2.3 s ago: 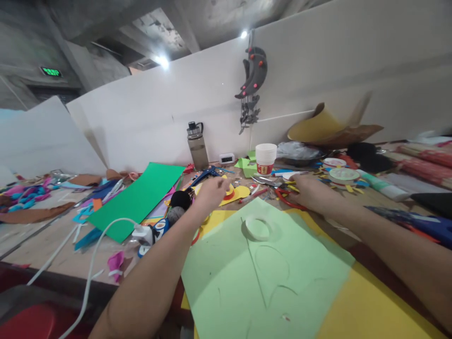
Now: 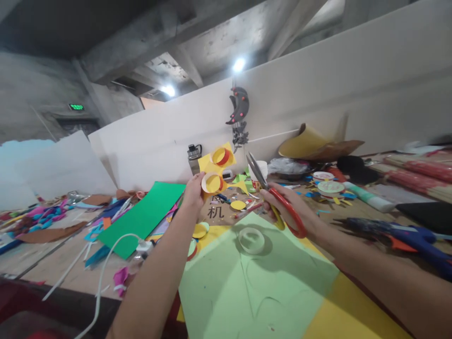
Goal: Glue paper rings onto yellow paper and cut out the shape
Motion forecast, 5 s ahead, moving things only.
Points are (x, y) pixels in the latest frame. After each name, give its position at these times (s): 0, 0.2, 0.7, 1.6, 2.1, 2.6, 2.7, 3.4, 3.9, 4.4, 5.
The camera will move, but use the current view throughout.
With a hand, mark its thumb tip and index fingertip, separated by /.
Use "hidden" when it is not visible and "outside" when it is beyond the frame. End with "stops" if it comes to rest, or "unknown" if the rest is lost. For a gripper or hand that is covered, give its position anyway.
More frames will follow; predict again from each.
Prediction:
red-handled scissors: (274, 195) (272, 195) (263, 209) (269, 208) (265, 209) (261, 213) (262, 215) (262, 216) (262, 213) (265, 209) (265, 210)
larger yellow paper piece with ring: (213, 176) (208, 184) (214, 174) (221, 171) (195, 176) (185, 177) (188, 176) (206, 180) (208, 179) (212, 180) (213, 181)
smaller yellow paper piece with ring: (220, 156) (213, 162) (209, 196) (219, 193) (214, 182) (207, 170) (212, 170) (234, 177) (236, 174) (242, 175) (244, 174)
left hand: (205, 172)/(207, 174) (205, 179)/(206, 181) (204, 183)/(203, 185) (213, 187)/(214, 184) (204, 182)/(203, 181) (200, 182)/(200, 184) (204, 183)/(203, 184) (226, 187)/(222, 189) (213, 184)/(210, 183) (221, 185)/(218, 182) (223, 184)/(219, 181)
right hand: (257, 195)/(266, 199) (255, 197)/(266, 205) (249, 212)/(255, 215) (249, 206)/(256, 210) (248, 211)/(257, 214) (246, 214)/(247, 204) (246, 214)/(248, 210) (246, 214)/(249, 218) (247, 213)/(247, 214) (249, 209)/(255, 213) (247, 212)/(250, 210)

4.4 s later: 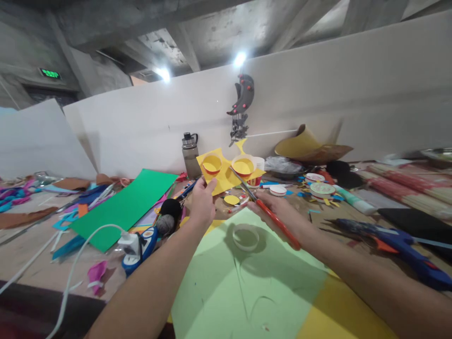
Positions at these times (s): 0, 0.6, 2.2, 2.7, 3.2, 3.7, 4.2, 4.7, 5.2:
red-handled scissors: (263, 205) (264, 206) (273, 192) (262, 187) (247, 195) (243, 189) (274, 180) (262, 202) (264, 200)
larger yellow paper piece with ring: (213, 169) (216, 170) (223, 192) (225, 215) stops
smaller yellow paper piece with ring: (243, 168) (244, 167) (248, 196) (248, 196) (249, 194) (237, 193) (226, 176) (228, 174) (233, 176)
left hand: (219, 177)/(216, 174) (222, 176)/(217, 173) (229, 199)/(219, 200) (216, 200)/(206, 203) (220, 195)/(215, 206) (243, 187)/(239, 184) (220, 178)/(221, 174) (218, 176)/(222, 172) (225, 179)/(226, 171)
right hand: (247, 204)/(251, 209) (245, 207)/(247, 205) (257, 196)/(264, 199) (259, 192)/(255, 179) (252, 198)/(247, 187) (247, 193)/(239, 178) (256, 190)/(259, 165) (247, 199)/(247, 199) (250, 197)/(250, 198)

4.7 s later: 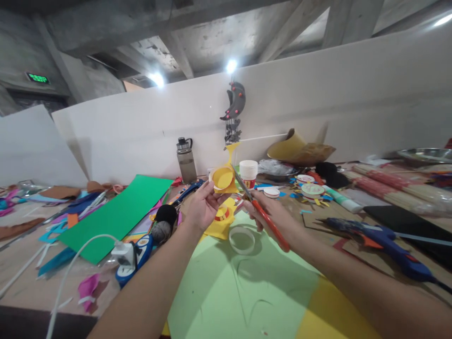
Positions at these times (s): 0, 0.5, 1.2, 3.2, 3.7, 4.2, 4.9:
smaller yellow paper piece with ring: (223, 179) (228, 181) (225, 181) (213, 176) (226, 182) (224, 181) (229, 183)
left hand: (213, 181)/(217, 177) (220, 183)/(221, 176) (215, 181)/(218, 178) (204, 177)/(207, 177) (218, 183)/(219, 178) (215, 182)/(217, 181) (220, 185)/(221, 183)

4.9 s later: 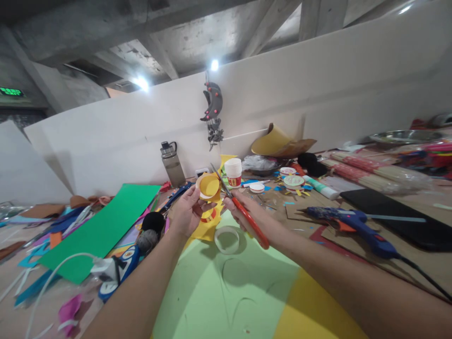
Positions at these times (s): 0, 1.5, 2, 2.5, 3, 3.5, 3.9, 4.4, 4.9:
left hand: (201, 189)/(203, 187) (196, 185)/(201, 186) (204, 189)/(204, 185) (199, 187)/(202, 183) (194, 184)/(198, 181) (201, 189)/(202, 181) (193, 183)/(197, 180) (200, 187)/(202, 186) (208, 190)/(207, 186)

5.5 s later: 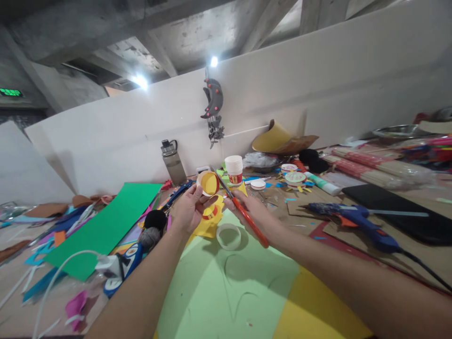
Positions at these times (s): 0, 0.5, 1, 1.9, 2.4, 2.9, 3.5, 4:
left hand: (203, 184)/(204, 182) (198, 183)/(202, 182) (193, 182)/(198, 180) (197, 183)/(200, 178) (197, 183)/(200, 181) (203, 185)/(204, 183) (197, 181)/(201, 180) (201, 184)/(203, 183)

